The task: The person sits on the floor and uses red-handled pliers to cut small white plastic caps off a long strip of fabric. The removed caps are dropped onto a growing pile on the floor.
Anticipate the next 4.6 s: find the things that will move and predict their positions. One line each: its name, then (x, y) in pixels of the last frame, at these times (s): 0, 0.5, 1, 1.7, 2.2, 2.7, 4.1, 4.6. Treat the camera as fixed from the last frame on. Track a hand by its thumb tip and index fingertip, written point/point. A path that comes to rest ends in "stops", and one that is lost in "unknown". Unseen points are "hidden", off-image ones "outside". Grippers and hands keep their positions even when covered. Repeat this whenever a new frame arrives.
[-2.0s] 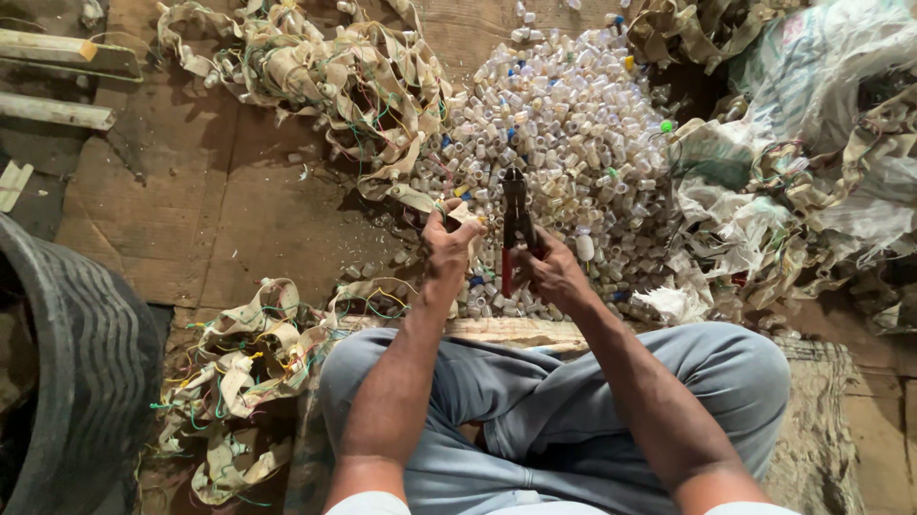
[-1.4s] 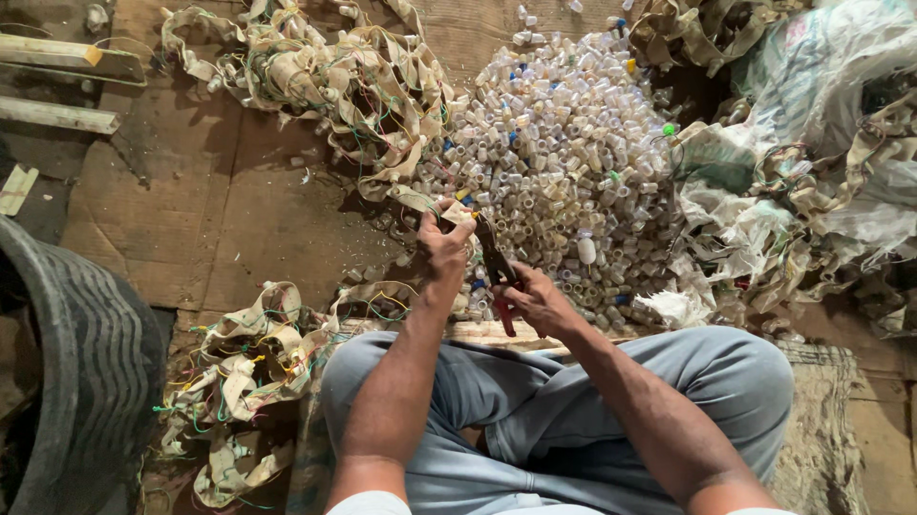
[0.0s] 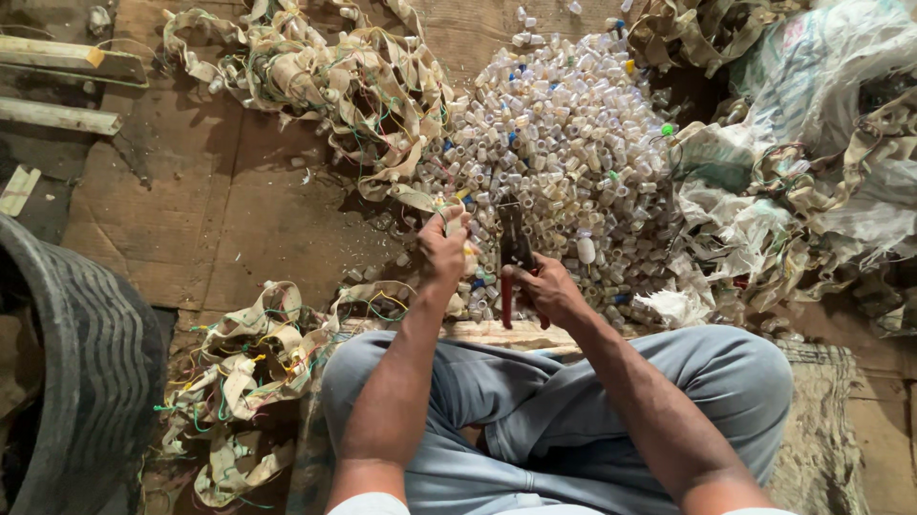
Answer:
red-handled pliers: (516, 252) (541, 243) (554, 232) (517, 207) (532, 186) (538, 196) (533, 247) (520, 261)
long beige fabric strip with wires and caps: (421, 202) (436, 212) (429, 211) (434, 212) (443, 217) (464, 208) (445, 207) (447, 208)
left hand: (459, 232)/(460, 217) (479, 254)/(489, 242) (475, 248)/(481, 237) (490, 258)/(501, 254) (467, 220)/(469, 220) (506, 242)/(506, 234) (474, 218)/(472, 214) (472, 219)/(471, 217)
right hand: (508, 267)/(511, 276) (528, 237)/(523, 217) (545, 246)/(540, 244) (506, 243)/(513, 234) (524, 235)/(529, 216) (520, 243)/(526, 229) (547, 278)/(545, 277) (547, 297)/(540, 282)

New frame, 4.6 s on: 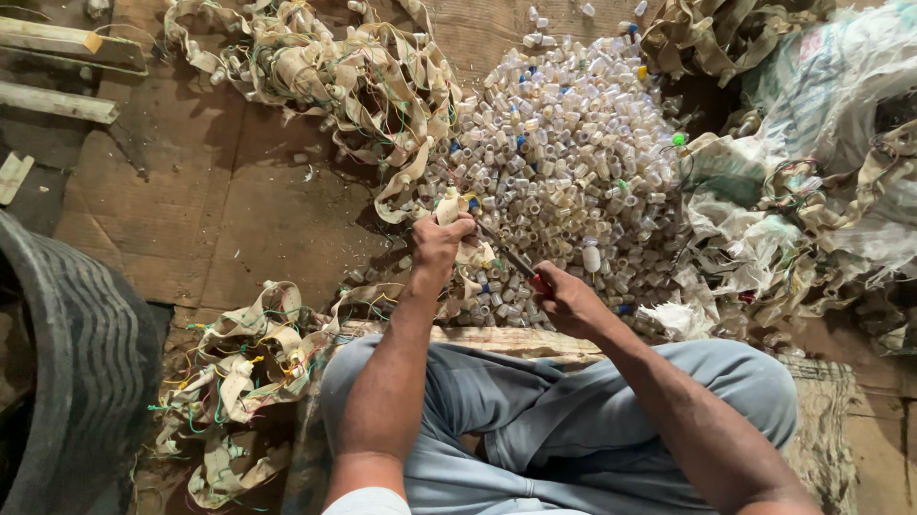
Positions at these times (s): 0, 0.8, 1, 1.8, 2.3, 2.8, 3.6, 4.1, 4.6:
red-handled pliers: (519, 263) (509, 256) (521, 249) (548, 196) (531, 201) (557, 195) (550, 197) (529, 199) (516, 229)
long beige fabric strip with wires and caps: (447, 207) (446, 207) (445, 205) (460, 218) (464, 218) (468, 212) (461, 214) (450, 217) (412, 216)
left hand: (471, 220)/(470, 218) (471, 223)/(471, 220) (472, 220)/(471, 216) (500, 263)/(490, 269) (500, 234)/(501, 242) (502, 239)/(500, 263) (495, 248)/(501, 242) (497, 240)/(489, 241) (457, 211)/(445, 219)
right hand: (544, 300)/(538, 285) (519, 289)/(530, 279) (521, 272)/(521, 285) (521, 234)/(534, 220) (515, 241)/(524, 217) (534, 227)/(547, 210) (525, 234)/(538, 211) (517, 239)/(526, 210) (523, 255)/(519, 239)

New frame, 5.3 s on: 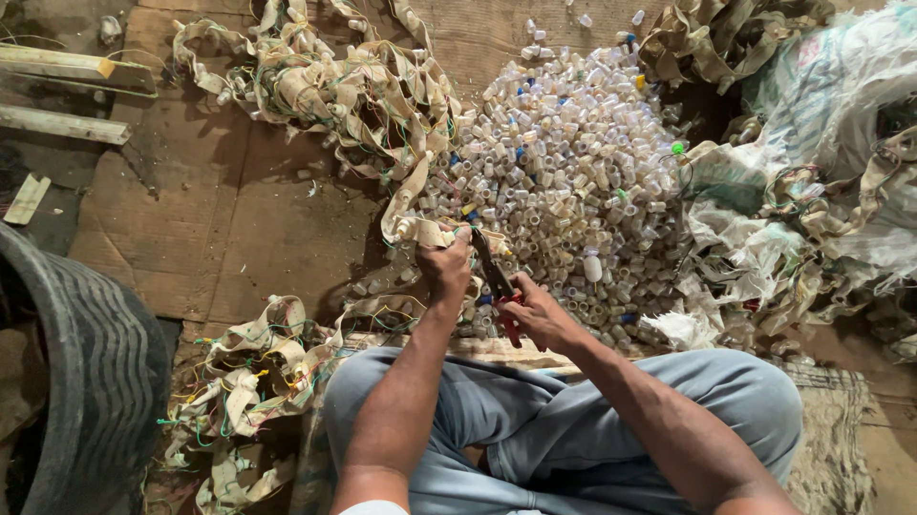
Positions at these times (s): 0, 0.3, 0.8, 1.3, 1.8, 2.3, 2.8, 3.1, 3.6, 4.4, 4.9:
red-handled pliers: (496, 278) (500, 275) (515, 261) (530, 252) (529, 226) (538, 239) (550, 234) (551, 232) (535, 279) (509, 281) (512, 287)
long beige fabric strip with wires and caps: (424, 230) (426, 228) (420, 230) (437, 231) (468, 239) (461, 241) (465, 229) (467, 224) (437, 218) stops
left hand: (466, 226)/(452, 233) (470, 230)/(456, 234) (470, 240)/(466, 241) (467, 247)/(472, 255) (496, 278)/(496, 285) (499, 252)/(488, 264) (507, 262)/(490, 249) (499, 265)/(486, 249) (474, 235)/(449, 228) (474, 237)/(467, 236) (474, 244)/(458, 233)
right hand: (502, 305)/(504, 297) (495, 297)/(504, 287) (503, 274)/(508, 292) (522, 270)/(523, 270) (509, 263)/(522, 238) (520, 258)/(528, 243) (524, 250)/(539, 242) (529, 246)/(543, 235) (523, 272)/(525, 273) (514, 305)/(502, 283) (519, 307)/(509, 301)

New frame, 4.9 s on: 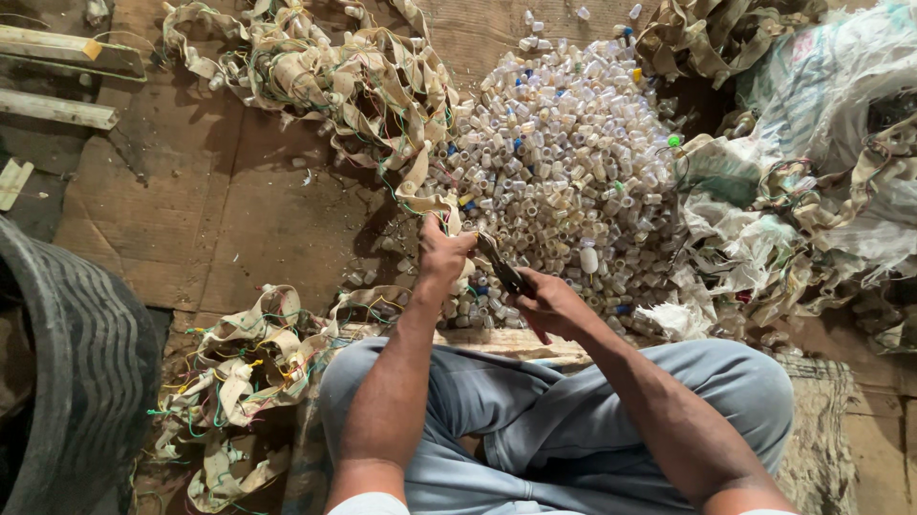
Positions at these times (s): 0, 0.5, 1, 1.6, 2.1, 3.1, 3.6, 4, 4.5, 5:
red-handled pliers: (507, 276) (505, 277) (506, 280) (496, 270) (523, 210) (491, 258) (491, 260) (493, 256) (516, 231) (527, 207)
long beige fabric strip with wires and caps: (427, 205) (430, 198) (436, 194) (418, 200) (421, 199) (424, 191) (424, 193) (422, 193) (437, 203) (466, 208)
left hand: (469, 233)/(452, 222) (468, 232)/(455, 219) (472, 229)/(462, 217) (450, 226)/(436, 217) (452, 224)/(440, 213) (450, 216)/(436, 204) (452, 217)/(435, 200) (447, 219)/(429, 197) (452, 239)/(460, 226) (489, 260)/(484, 249)
right hand: (514, 297)/(504, 290) (510, 299)/(499, 282) (511, 300)/(514, 306) (505, 289)/(501, 283) (524, 255)/(515, 263) (502, 292)/(505, 286) (497, 283)/(502, 293) (497, 279)/(497, 300) (514, 263)/(503, 254) (508, 246)/(521, 220)

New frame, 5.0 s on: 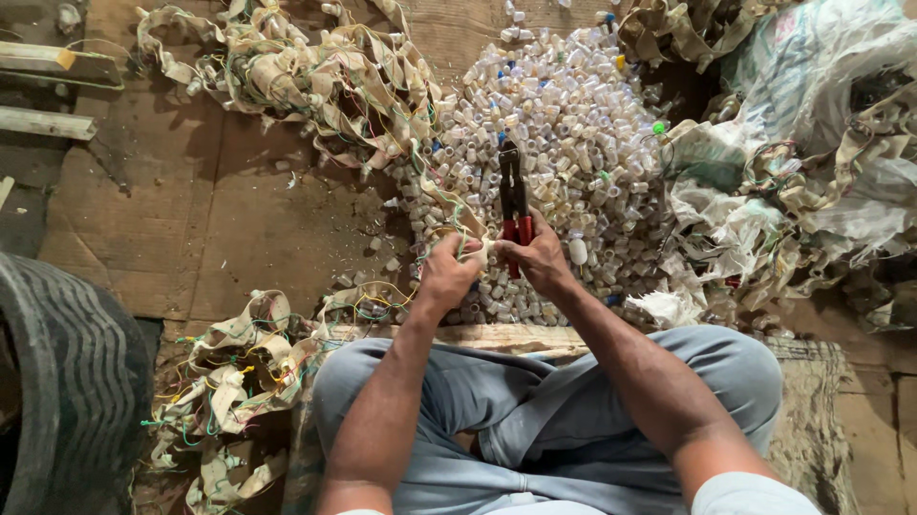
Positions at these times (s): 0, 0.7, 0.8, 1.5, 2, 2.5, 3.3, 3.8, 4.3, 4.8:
red-handled pliers: (513, 203) (529, 192) (524, 196) (527, 202) (495, 251) (481, 255) (483, 252) (492, 242) (491, 242) (515, 212)
long beige fabric strip with wires and caps: (453, 206) (445, 204) (448, 207) (447, 205) (429, 195) (427, 195) (430, 195) (431, 198) (433, 205) (460, 205)
left hand: (478, 257)/(473, 246) (469, 243)/(445, 225) (474, 241)/(434, 221) (479, 233)/(479, 230) (445, 215)/(439, 211) (445, 218)/(438, 213) (451, 224)/(448, 223) (433, 215)/(417, 215) (439, 236)/(443, 240) (472, 246)/(467, 234)
right hand: (495, 243)/(508, 216) (508, 232)/(522, 206) (506, 235)/(519, 208) (514, 227)/(520, 209) (507, 282)/(500, 252) (499, 295)/(490, 265) (486, 282)/(493, 273) (495, 267)/(494, 274) (497, 267)/(489, 254) (498, 242)/(505, 231)

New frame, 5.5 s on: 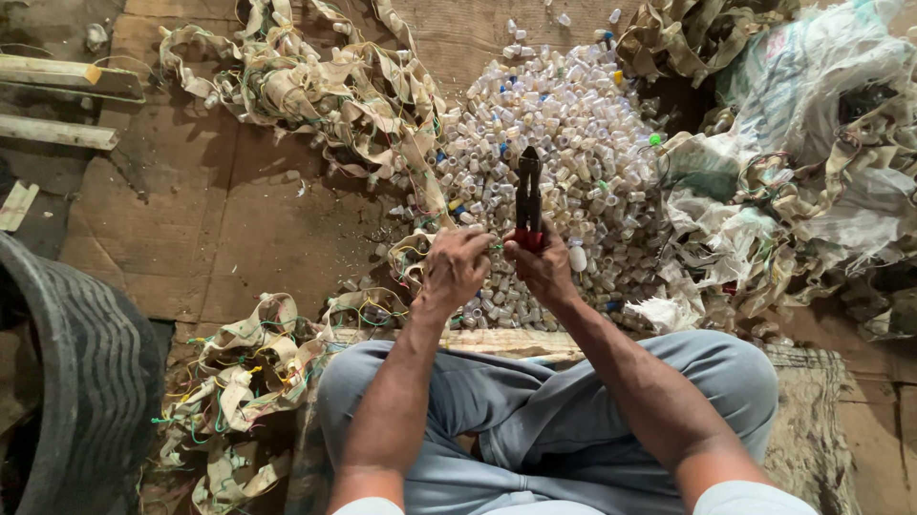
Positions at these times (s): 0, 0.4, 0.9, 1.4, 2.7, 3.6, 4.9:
red-handled pliers: (529, 206) (520, 231) (490, 270) (487, 267) (502, 250) (511, 226) (500, 264)
long beige fabric strip with wires and caps: (436, 205) (432, 202) (428, 197) (428, 199) (433, 208) (447, 193) (415, 214)
left hand: (486, 248)/(489, 243) (472, 235)/(471, 235) (449, 224)/(445, 221) (452, 233)/(448, 232) (417, 220)/(426, 215) (471, 260)/(472, 230) (453, 224)/(453, 222)
right hand: (509, 244)/(518, 224) (510, 250)/(513, 232) (502, 294)/(493, 284) (507, 303)/(490, 277) (494, 268)/(493, 276) (491, 255)/(498, 241) (500, 275)/(496, 278)

